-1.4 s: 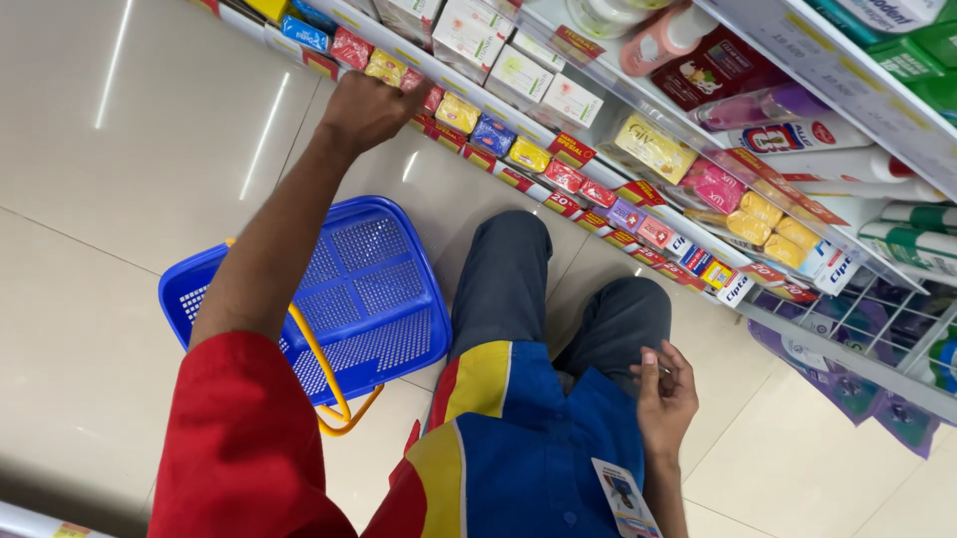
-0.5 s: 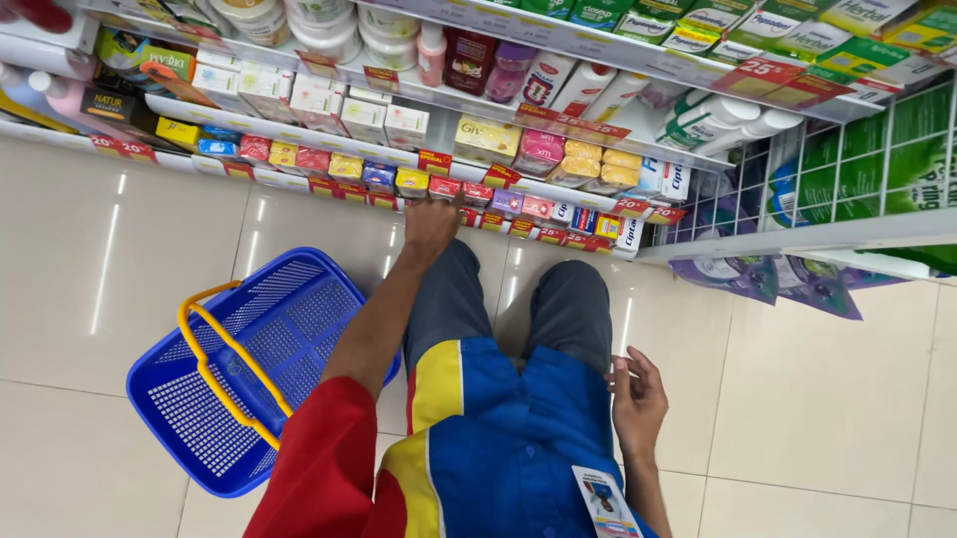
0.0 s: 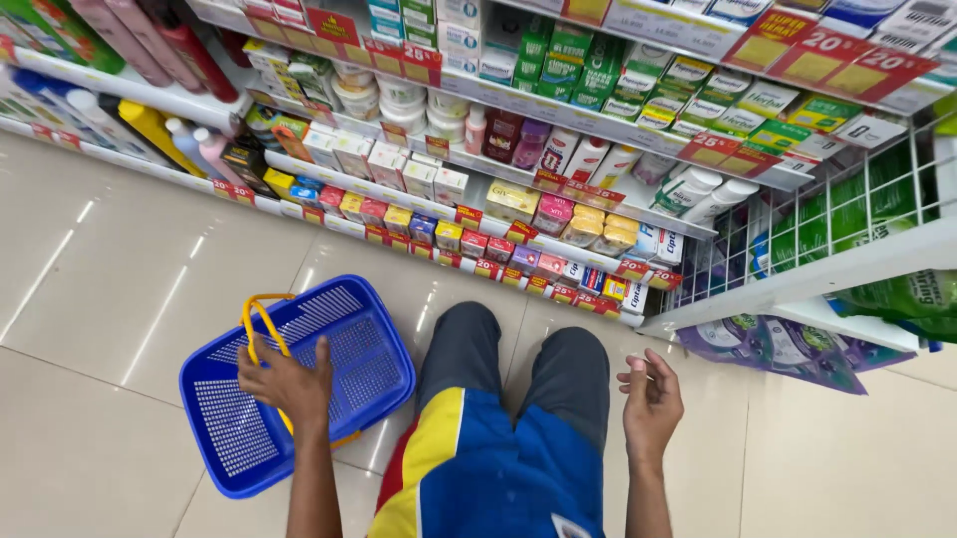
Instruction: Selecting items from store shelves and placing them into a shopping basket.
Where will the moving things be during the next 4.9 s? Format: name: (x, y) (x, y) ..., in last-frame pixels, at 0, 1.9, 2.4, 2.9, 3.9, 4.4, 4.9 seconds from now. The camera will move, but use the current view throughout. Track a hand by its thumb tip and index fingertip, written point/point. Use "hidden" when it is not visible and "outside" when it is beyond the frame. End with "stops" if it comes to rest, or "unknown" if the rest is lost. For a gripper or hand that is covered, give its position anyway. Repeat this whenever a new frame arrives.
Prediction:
blue shopping basket with yellow handles: (298, 384) (299, 399) (297, 396) (300, 382) outside outside outside
left hand: (323, 336)/(254, 331) (271, 353)/(259, 350) (270, 351)/(259, 347) (280, 352)/(282, 354) outside outside outside

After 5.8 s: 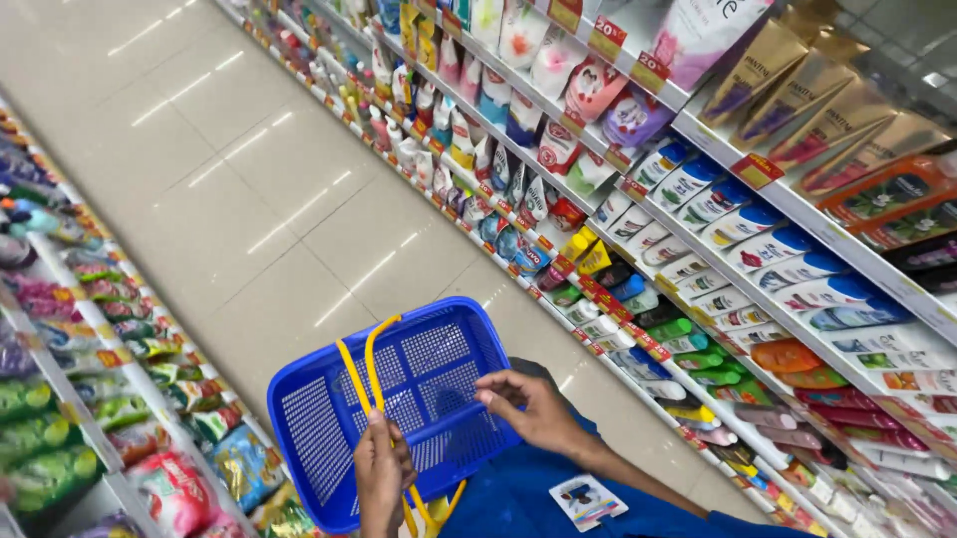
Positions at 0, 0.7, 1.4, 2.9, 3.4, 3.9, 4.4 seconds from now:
blue shopping basket with yellow handles: (396, 411) (277, 200) (263, 116) (200, 160) (165, 150) (113, 162) (82, 147)
left hand: (374, 414)/(399, 438) (236, 194)/(256, 222) (240, 91)/(241, 122) (156, 154)/(173, 174) (137, 140)/(151, 161) (72, 160)/(100, 178) (63, 142)/(89, 156)
right hand: (486, 398)/(479, 387) (349, 163)/(350, 163) (330, 159)/(339, 158) outside outside (251, 138)/(257, 135) (326, 179)/(333, 175)

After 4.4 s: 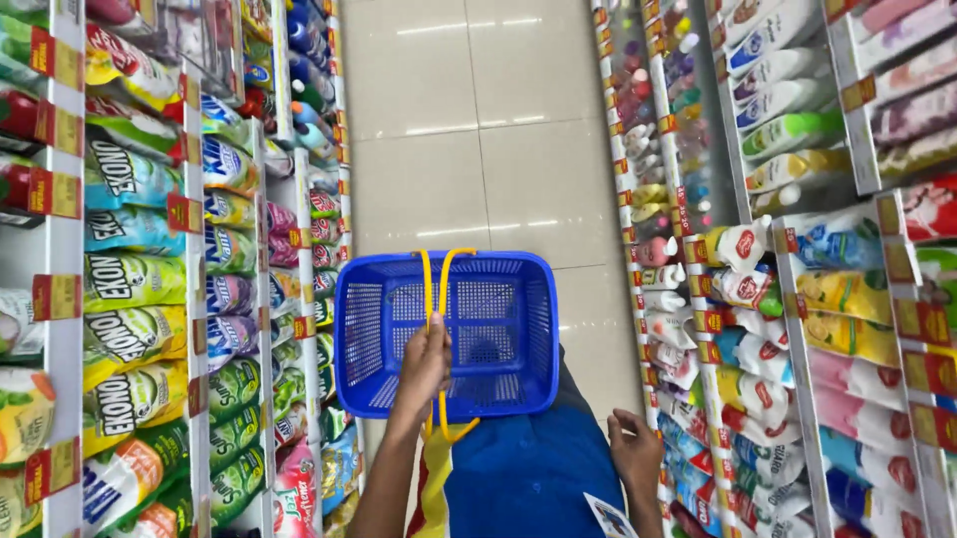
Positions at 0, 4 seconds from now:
blue shopping basket with yellow handles: (446, 332) outside
right hand: (613, 418)/(619, 411) outside

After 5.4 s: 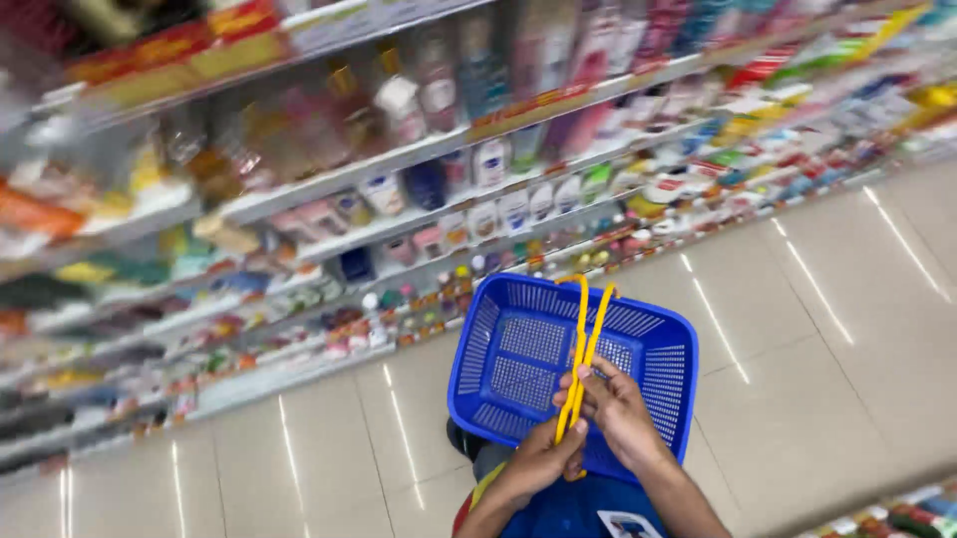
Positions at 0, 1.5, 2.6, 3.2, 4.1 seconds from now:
blue shopping basket with yellow handles: (573, 377) outside outside outside outside
left hand: (584, 425)/(580, 447) outside outside outside outside
right hand: (584, 371)/(570, 360) outside outside outside outside

